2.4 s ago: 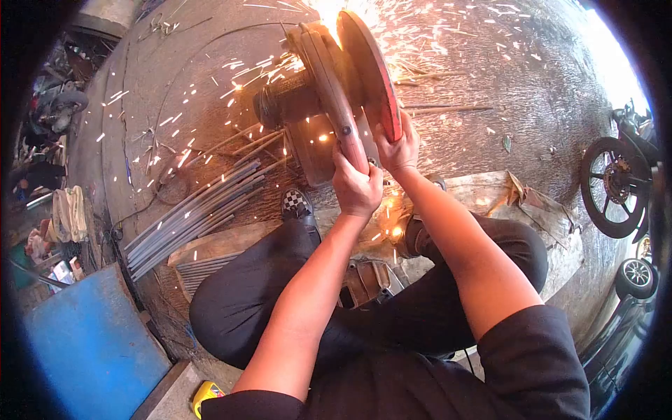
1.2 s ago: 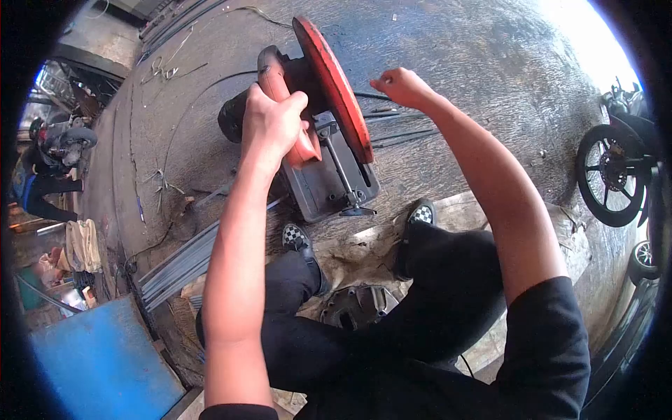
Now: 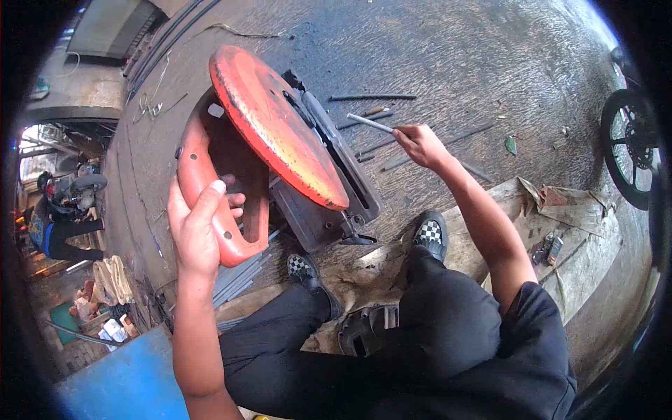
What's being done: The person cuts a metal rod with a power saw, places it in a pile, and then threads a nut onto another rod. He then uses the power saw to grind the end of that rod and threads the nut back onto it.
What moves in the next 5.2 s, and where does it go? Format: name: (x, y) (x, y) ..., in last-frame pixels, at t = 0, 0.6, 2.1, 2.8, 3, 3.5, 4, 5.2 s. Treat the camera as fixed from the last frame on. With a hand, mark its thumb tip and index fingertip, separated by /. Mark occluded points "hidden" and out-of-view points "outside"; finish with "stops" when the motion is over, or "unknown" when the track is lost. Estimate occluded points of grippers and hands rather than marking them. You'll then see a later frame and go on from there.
red chop saw: (275, 147) (169, 255) (278, 150) stops
gray threaded metal rod: (380, 126) (211, 175) (380, 134) (355, 154) (351, 156) (353, 157) (361, 154) (347, 158)
left hand: (217, 182)/(208, 160) (231, 205)/(293, 138) (220, 183)/(219, 175) (184, 158)/(186, 151) (185, 157)/(185, 149) (186, 161)/(184, 149) (183, 152)/(183, 148) (186, 159)/(186, 151)
right hand: (395, 136)/(399, 136) (314, 218)/(335, 156) (404, 142)/(402, 146) (367, 158)/(363, 167) (363, 161)/(361, 172) (362, 168)/(363, 170) (367, 159)/(370, 159) (360, 174)/(356, 160)

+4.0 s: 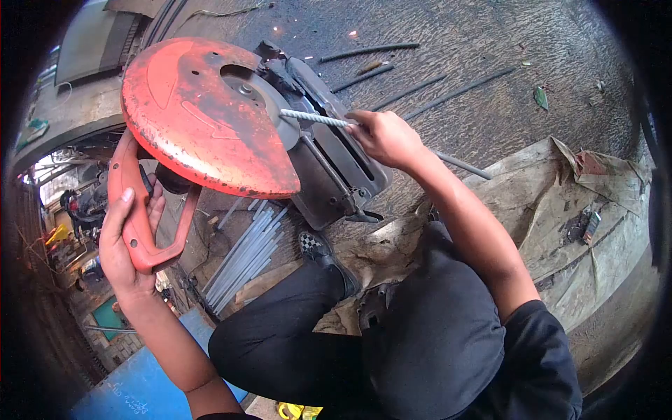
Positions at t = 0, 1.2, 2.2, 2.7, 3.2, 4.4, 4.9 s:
gray threaded metal rod: (342, 124) (331, 130) (333, 138) (329, 134) (336, 134) (330, 131) (326, 93)
right hand: (349, 130)/(357, 128) (348, 146)/(342, 130) (344, 150)/(342, 150) (347, 152)/(340, 136) (350, 143)/(346, 127) (350, 147)/(342, 130) (339, 91)/(345, 81)

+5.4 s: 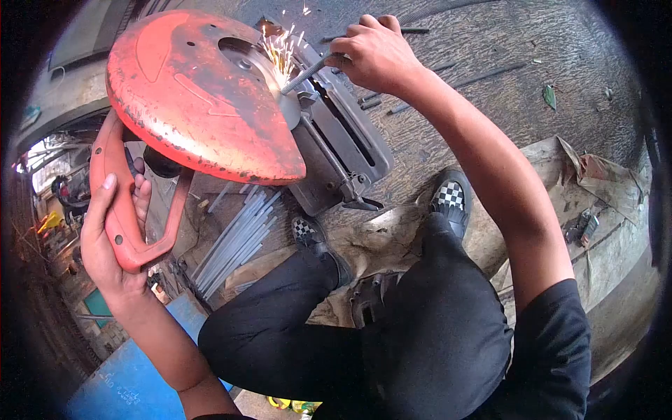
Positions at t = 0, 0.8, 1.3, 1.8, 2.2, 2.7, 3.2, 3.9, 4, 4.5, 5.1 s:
gray threaded metal rod: (319, 65) (339, 92) (344, 81) (327, 87) (331, 85) (335, 85) (343, 118) (332, 119) (333, 118) (345, 115) (334, 124)
right hand: (333, 61)/(337, 51) (350, 86)/(362, 84) (349, 74)/(382, 103) (335, 84)/(368, 87) (345, 81)/(370, 79) (346, 87)/(369, 86) (359, 128)/(363, 129) (352, 138)/(343, 118) (354, 139)/(344, 116) (357, 132)/(353, 133) (351, 141)/(344, 123)

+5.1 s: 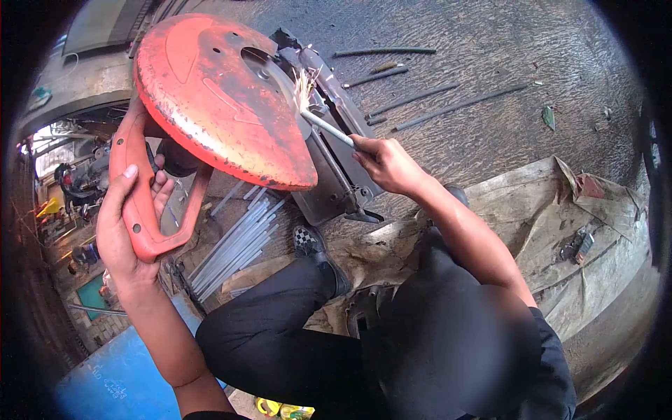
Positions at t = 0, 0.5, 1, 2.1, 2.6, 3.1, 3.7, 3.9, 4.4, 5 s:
gray threaded metal rod: (342, 138) (341, 132) (351, 133) (335, 131) (349, 95) (332, 94) (334, 92) (335, 96) (332, 89) (331, 92)
right hand: (358, 155)/(351, 137) (362, 155)/(353, 130) (362, 146)/(353, 143) (360, 156)/(347, 130) (361, 96)/(369, 100) (347, 92)/(359, 84) (348, 91)/(357, 83) (350, 97)/(361, 88) (348, 89)/(357, 79) (346, 89)/(357, 79)

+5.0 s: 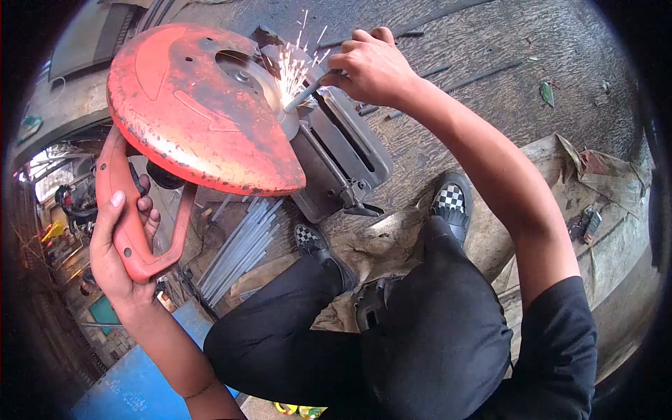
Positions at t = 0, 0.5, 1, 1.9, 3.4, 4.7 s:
red chop saw: (224, 131) (224, 132) (225, 132) (208, 131) (216, 132) (221, 131)
gray threaded metal rod: (314, 86) (321, 82) (315, 81) (364, 113) (337, 121) (328, 125)
right hand: (329, 81)/(340, 70) (338, 78)/(348, 67) (326, 80)/(338, 68) (371, 104)/(388, 144) (349, 124)/(363, 141) (341, 143)/(342, 129)

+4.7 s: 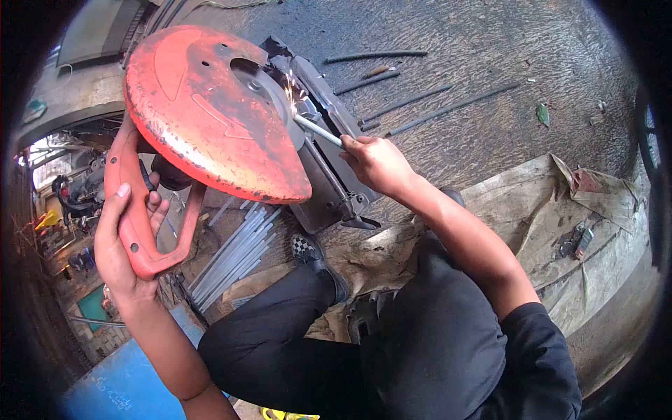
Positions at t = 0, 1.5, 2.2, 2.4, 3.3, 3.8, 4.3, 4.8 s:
gray threaded metal rod: (333, 139) (333, 140) (336, 152) (333, 148) (341, 127) (324, 103) (321, 98) (326, 109)
right hand: (344, 157)/(346, 144) (349, 159)/(345, 142) (346, 162)/(335, 166) (346, 163)/(340, 156) (351, 133)/(359, 131) (336, 103)/(346, 93) (332, 97)/(340, 87) (341, 107)/(348, 98)

